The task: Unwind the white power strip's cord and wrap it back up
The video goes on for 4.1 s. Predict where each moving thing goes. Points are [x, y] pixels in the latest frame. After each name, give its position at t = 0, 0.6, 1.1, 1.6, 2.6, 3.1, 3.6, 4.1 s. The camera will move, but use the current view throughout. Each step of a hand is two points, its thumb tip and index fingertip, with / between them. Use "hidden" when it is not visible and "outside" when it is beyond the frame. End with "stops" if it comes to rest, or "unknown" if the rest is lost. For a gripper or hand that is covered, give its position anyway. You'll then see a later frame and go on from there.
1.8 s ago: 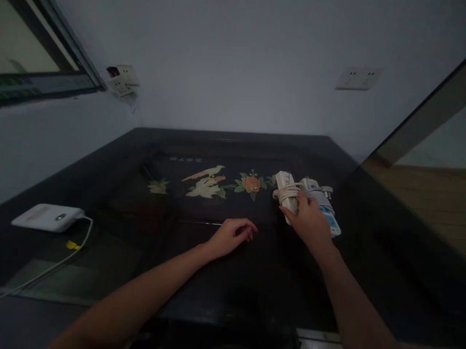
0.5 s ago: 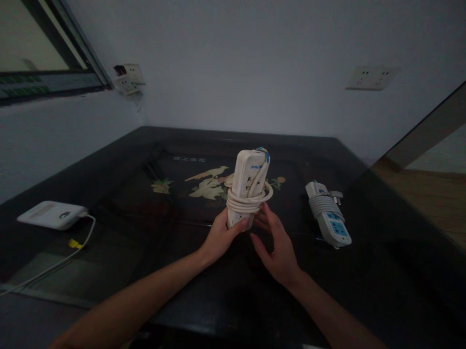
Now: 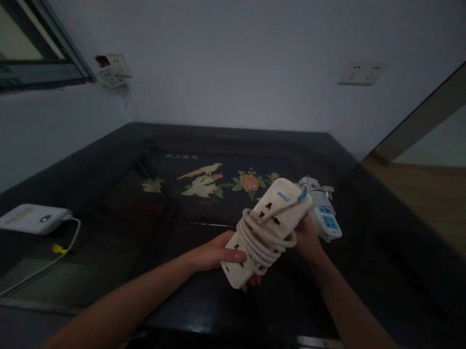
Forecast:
white Philips power strip with cream cord: [265, 233] [258, 228] [258, 226] [259, 223] [263, 209] [256, 203] [255, 206] [250, 203]
left hand: [242, 257]/[263, 254] [234, 238]/[260, 263] [235, 237]/[258, 260] [238, 232]/[253, 245] [240, 217]/[245, 213] [237, 208]/[237, 206] [236, 208]/[237, 206] [231, 203]/[232, 203]
right hand: [269, 223]/[273, 217] [266, 225]/[264, 209] [263, 227]/[264, 209] [265, 226]/[266, 205] [264, 217]/[271, 196] [267, 215]/[269, 205] [265, 216]/[268, 206] [265, 210]/[265, 206]

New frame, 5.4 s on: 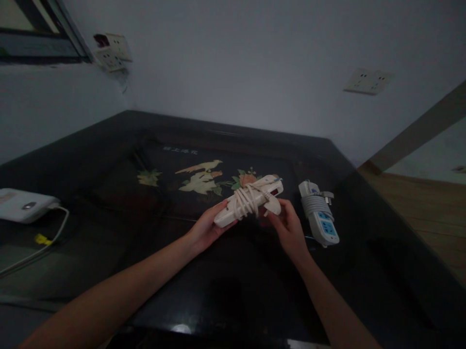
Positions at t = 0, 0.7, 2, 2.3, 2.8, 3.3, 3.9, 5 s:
white Philips power strip with cream cord: [248, 201] [247, 205] [239, 194] [244, 204] [251, 212] [226, 182] [257, 251] [245, 200]
left hand: [227, 202]/[233, 201] [232, 203]/[229, 199] [221, 192]/[220, 191] [227, 198]/[225, 197] [222, 200]/[226, 199] [211, 185]/[208, 184] [231, 222]/[236, 218] [226, 201]/[223, 194]
right hand: [267, 213]/[268, 205] [272, 211]/[267, 196] [296, 198]/[300, 197] [300, 201]/[311, 193] [279, 210]/[279, 205] [272, 211]/[269, 202] [324, 195]/[321, 185] [239, 238]/[237, 227]

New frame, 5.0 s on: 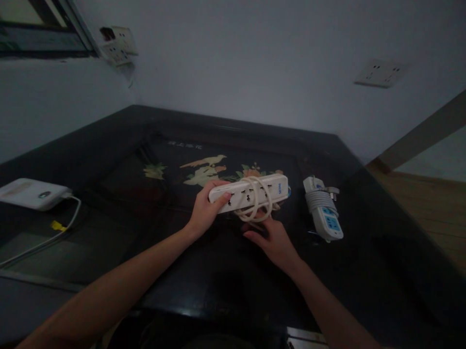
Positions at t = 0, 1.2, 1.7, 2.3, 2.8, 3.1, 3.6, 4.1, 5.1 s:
white Philips power strip with cream cord: [250, 193] [226, 157] [250, 186] [242, 182] [231, 169] [220, 160] [233, 177] [241, 188] [246, 192]
left hand: [230, 193]/[228, 187] [196, 163]/[203, 165] [223, 186]/[223, 181] [224, 188]/[221, 178] [210, 173]/[208, 168] [199, 167]/[197, 163] [212, 176]/[211, 172] [220, 183]/[219, 179] [219, 183]/[222, 183]
right hand: [243, 229]/[241, 219] [315, 189]/[311, 196] [247, 225]/[242, 213] [238, 231]/[247, 231] [271, 209]/[272, 212] [281, 204]/[280, 204] [314, 191]/[303, 189] [327, 190]/[318, 183] [307, 194]/[304, 184]

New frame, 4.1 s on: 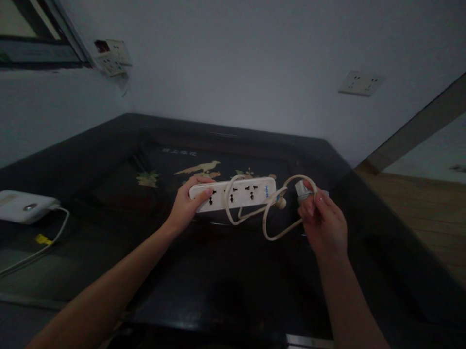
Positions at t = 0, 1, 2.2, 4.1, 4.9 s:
white Philips power strip with cream cord: [233, 194] [238, 198] [237, 185] [226, 187] [225, 169]
left hand: [213, 190]/[212, 186] [212, 190]/[215, 190] [208, 184]/[214, 183] [205, 184]/[199, 182] [211, 162]/[206, 165]
right hand: [314, 193]/[306, 187] [296, 198]/[294, 188] [225, 255]/[226, 243] [292, 333]/[283, 285] [248, 287]/[242, 268]

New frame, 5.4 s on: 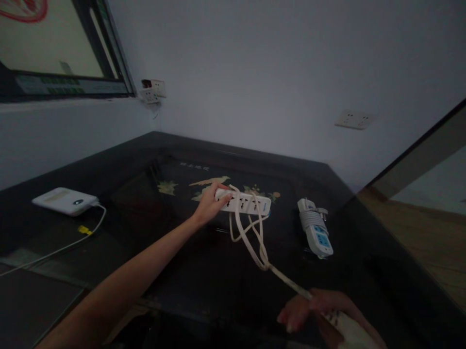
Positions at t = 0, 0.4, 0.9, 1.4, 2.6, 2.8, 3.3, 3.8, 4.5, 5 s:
white Philips power strip with cream cord: [243, 203] [240, 202] [239, 201] [242, 204] [245, 231] [247, 231] [245, 231] [251, 247] [254, 256] [252, 260]
left hand: [230, 195]/[227, 191] [225, 195]/[223, 189] [224, 196]/[224, 190] [224, 200]/[222, 199] [228, 223]/[232, 216] [233, 227]/[236, 221] [239, 227]/[242, 218] [240, 232]/[238, 226] [240, 237]/[239, 232] [241, 242]/[243, 235]

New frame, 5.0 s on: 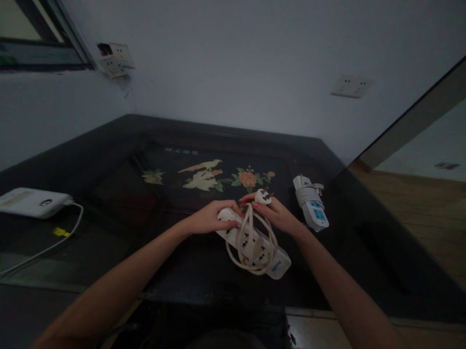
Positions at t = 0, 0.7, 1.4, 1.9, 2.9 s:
white Philips power strip with cream cord: [252, 243] [254, 240] [256, 243] [250, 235] [249, 231]
left hand: [239, 226]/[240, 219] [242, 215]/[242, 219] [254, 226]/[240, 223] [238, 208]/[232, 214] [239, 211]/[233, 212]
right hand: [252, 203]/[241, 201] [251, 195]/[248, 199] [260, 199]/[259, 200] [260, 210]/[265, 213] [241, 209]/[242, 192]

